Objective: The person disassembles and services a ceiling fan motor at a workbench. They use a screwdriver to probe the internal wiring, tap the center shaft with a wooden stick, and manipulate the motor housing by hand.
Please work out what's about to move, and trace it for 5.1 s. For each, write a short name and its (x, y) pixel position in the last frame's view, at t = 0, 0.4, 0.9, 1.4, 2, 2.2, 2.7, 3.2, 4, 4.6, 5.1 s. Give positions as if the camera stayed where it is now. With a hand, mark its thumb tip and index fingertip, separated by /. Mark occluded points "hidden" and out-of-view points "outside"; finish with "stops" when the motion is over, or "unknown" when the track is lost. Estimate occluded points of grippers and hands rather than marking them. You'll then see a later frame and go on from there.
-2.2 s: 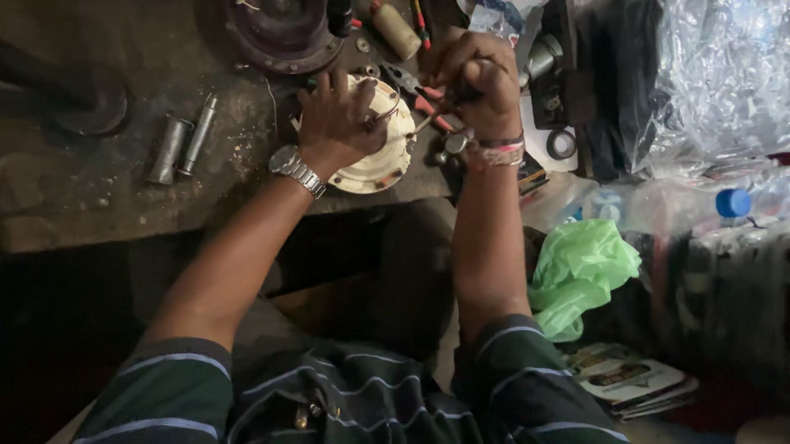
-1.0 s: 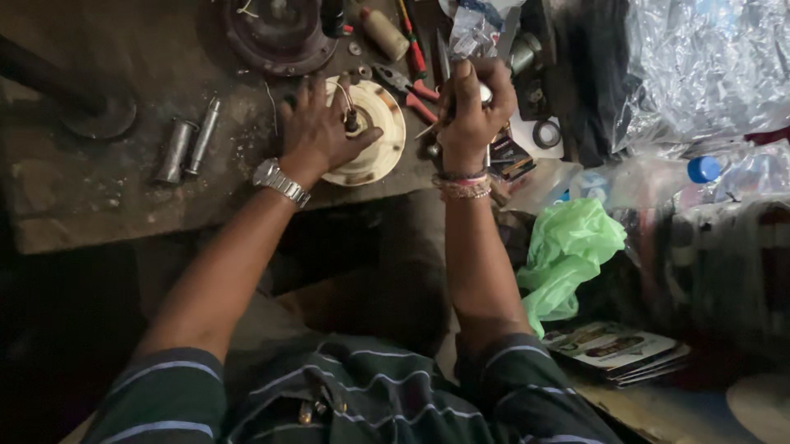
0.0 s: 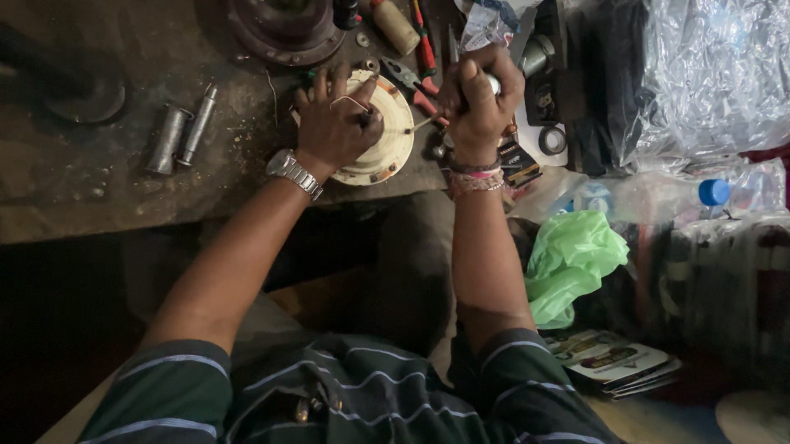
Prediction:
large dark-handled screwdriver: (448, 109) (444, 102) (445, 102) (442, 105) (440, 101) (446, 110) (432, 103) (451, 102) (444, 107) (459, 109) (500, 144)
left hand: (376, 117)/(375, 76) (375, 119)/(373, 78) (378, 122)/(372, 77) (375, 119)/(372, 79) (382, 119)/(373, 74) (378, 121)/(370, 74) (376, 120)/(369, 75) (380, 118)/(370, 70) (376, 125)/(365, 76) (368, 119)/(368, 82) (380, 152)/(354, 88)
right hand: (475, 63)/(461, 76) (489, 52)/(467, 49) (494, 52)/(462, 64) (466, 52)/(452, 75) (467, 41)/(452, 59) (486, 59)/(468, 69) (447, 79)/(430, 81) (479, 49)/(471, 67) (499, 50)/(479, 70) (469, 80)/(484, 75) (518, 137)/(540, 123)

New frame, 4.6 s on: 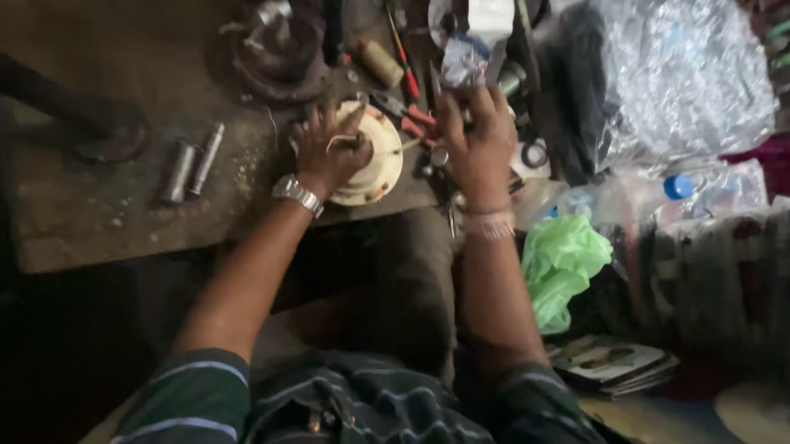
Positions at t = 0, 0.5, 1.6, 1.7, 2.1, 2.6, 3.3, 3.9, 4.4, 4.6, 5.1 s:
large dark-handled screwdriver: (442, 131) (481, 158) (431, 98) stops
small oil bottle with red nozzle: (380, 63) (380, 63) (380, 63) (380, 63) (380, 63) (380, 63) (381, 61) (437, 138) (416, 185) (409, 181) (407, 181)
left hand: (364, 144)/(362, 111) (377, 173)/(350, 118) (370, 147)/(363, 138) (373, 146)/(364, 135) (372, 147)/(356, 141) (371, 197)/(345, 134) (366, 197)/(350, 132) (367, 196)/(348, 132) (367, 194)/(351, 135) (368, 193)/(351, 135) (363, 198)/(352, 133)
right hand: (449, 105)/(462, 100) (500, 152)/(519, 138) (374, 208)/(394, 158) (372, 208)/(395, 158) (371, 210)/(392, 158) (372, 207)/(391, 157) (386, 79)/(401, 54) (436, 157)/(448, 134) (412, 198)/(434, 180) (405, 197)/(425, 176) (404, 197)/(422, 174)

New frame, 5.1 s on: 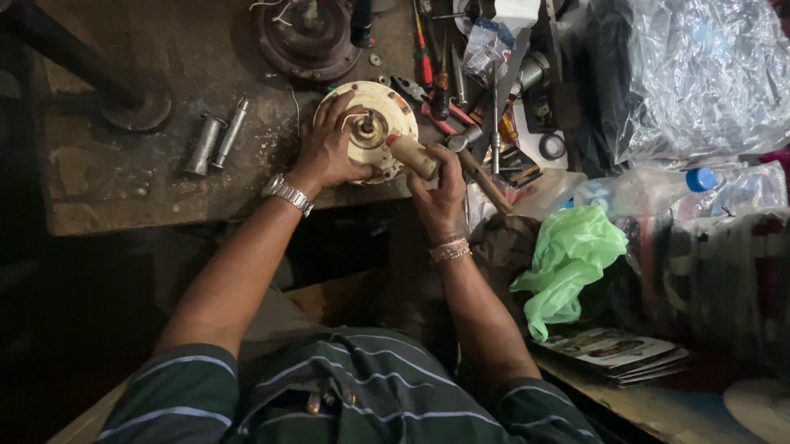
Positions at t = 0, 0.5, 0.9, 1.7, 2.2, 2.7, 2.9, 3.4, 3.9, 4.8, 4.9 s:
small oil bottle with red nozzle: (413, 157) (415, 157) (462, 123) (414, 51) stops
left hand: (370, 173)/(362, 107) (372, 172)/(361, 108) (376, 172)/(363, 111) (373, 167)/(360, 106) (375, 120)/(375, 105) (377, 127)/(371, 104) (375, 124)/(378, 106) (389, 144)/(359, 107) (372, 192)/(348, 128) (279, 125)/(291, 131) (293, 147)/(287, 133)
right hand: (410, 170)/(429, 147) (412, 171)/(433, 149) (471, 132)/(463, 125) (412, 106)/(436, 73) (396, 137)/(416, 122) (398, 138)/(416, 120) (398, 138)/(416, 121) (398, 138)/(416, 121) (397, 137)/(415, 121) (419, 150)/(441, 123) (458, 158)/(481, 138)

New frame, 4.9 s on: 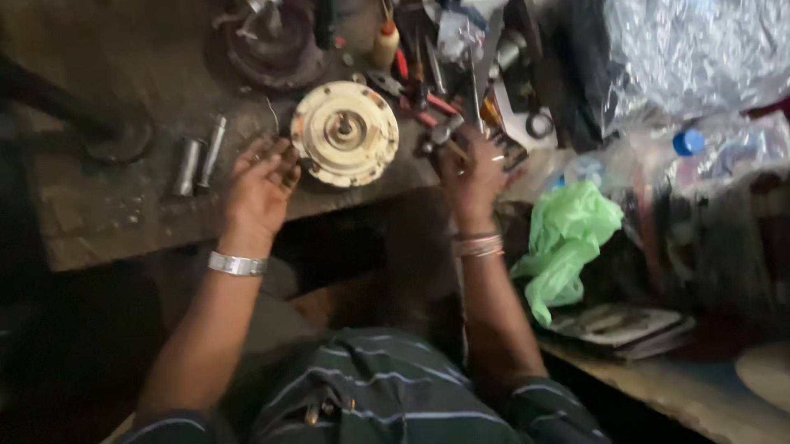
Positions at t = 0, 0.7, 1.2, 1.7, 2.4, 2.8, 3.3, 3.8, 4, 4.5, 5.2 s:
brown cloth rag: (515, 232) (527, 224) (437, 240) (443, 223) (432, 220) (370, 276) (377, 247) (386, 256) (411, 261) (531, 234) (531, 234)
green plastic bag: (567, 242) (567, 242) (576, 285) (551, 291) stops
left hand: (271, 159)/(265, 145) (296, 191)/(301, 184) (327, 180)/(381, 181) (344, 196)/(397, 212) (319, 204)/(388, 220) (349, 248)/(393, 261) (330, 204)/(385, 204) (347, 259)/(395, 250) (345, 247)/(397, 253) (341, 156)/(331, 130) (351, 139)/(341, 119)
right hand: (439, 151)/(458, 128) (500, 243)/(516, 223) (392, 256)/(390, 215) (481, 195)/(462, 183) (441, 190)/(441, 177) (357, 275)/(361, 227) (385, 228)/(404, 173) (378, 260)/(384, 214) (415, 264)/(415, 243) (400, 218)/(399, 207) (374, 187)/(379, 181)

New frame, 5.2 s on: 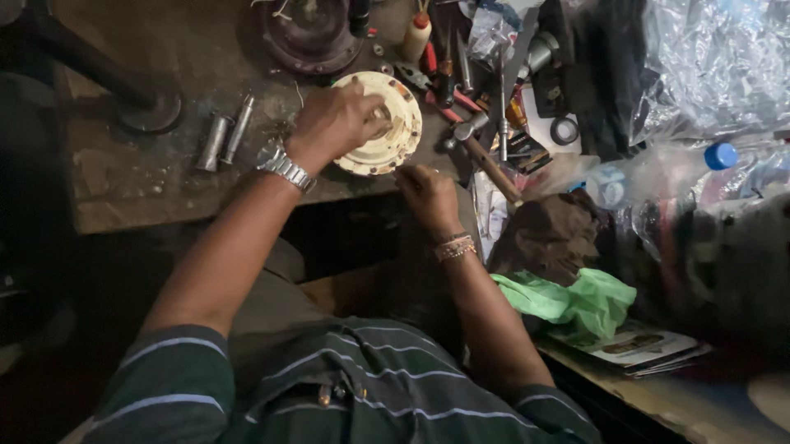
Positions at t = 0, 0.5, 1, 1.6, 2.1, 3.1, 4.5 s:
left hand: (382, 128)/(374, 108) (358, 102)/(357, 105) (332, 120)/(322, 92) (452, 265)/(449, 240) (482, 327)/(490, 296) (313, 89)/(310, 98) (335, 110)/(334, 80)
right hand: (398, 178)/(403, 174) (400, 177)/(403, 169) (399, 179)/(403, 169) (391, 218)/(394, 221) (365, 221)/(368, 218) (361, 217)/(364, 210) (360, 211)/(364, 203)

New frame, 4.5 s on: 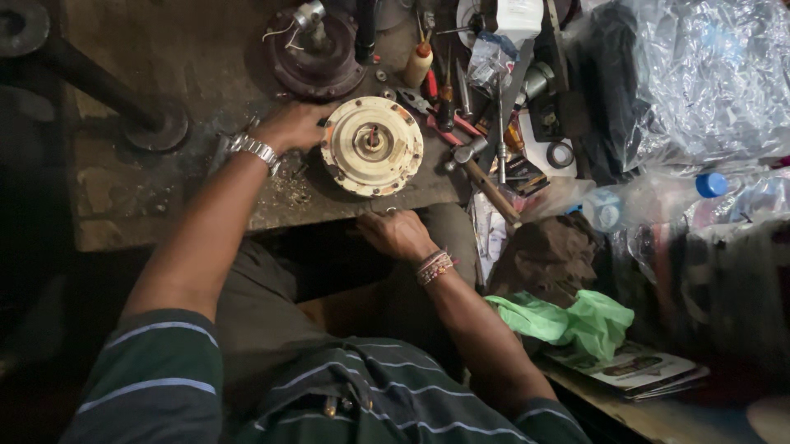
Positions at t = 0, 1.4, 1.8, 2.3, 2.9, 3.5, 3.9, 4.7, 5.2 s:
cream round fan motor housing: (372, 146) (372, 146) (372, 146) (372, 146) (372, 146) (360, 152) (359, 154) (375, 156) (377, 160)
green tester screwdriver: hidden hidden (307, 126) (352, 147) (383, 62) (416, 84) (413, 90) (384, 126) (383, 129)
left hand: (337, 133)/(337, 105) (311, 127)/(306, 124) (295, 139)/(287, 135) (339, 163)/(334, 163) (366, 80)/(357, 76) (382, 102)/(377, 89) (356, 113)/(356, 111) (367, 119)/(366, 118) (367, 120)/(365, 115)
right hand: (360, 230)/(365, 222) (362, 225)/(363, 219) (364, 223)/(365, 215) (367, 225)/(366, 216) (410, 142)/(420, 128) (427, 84)/(437, 68) (412, 95)/(423, 72) (377, 128)/(376, 105) (380, 132)/(376, 110)

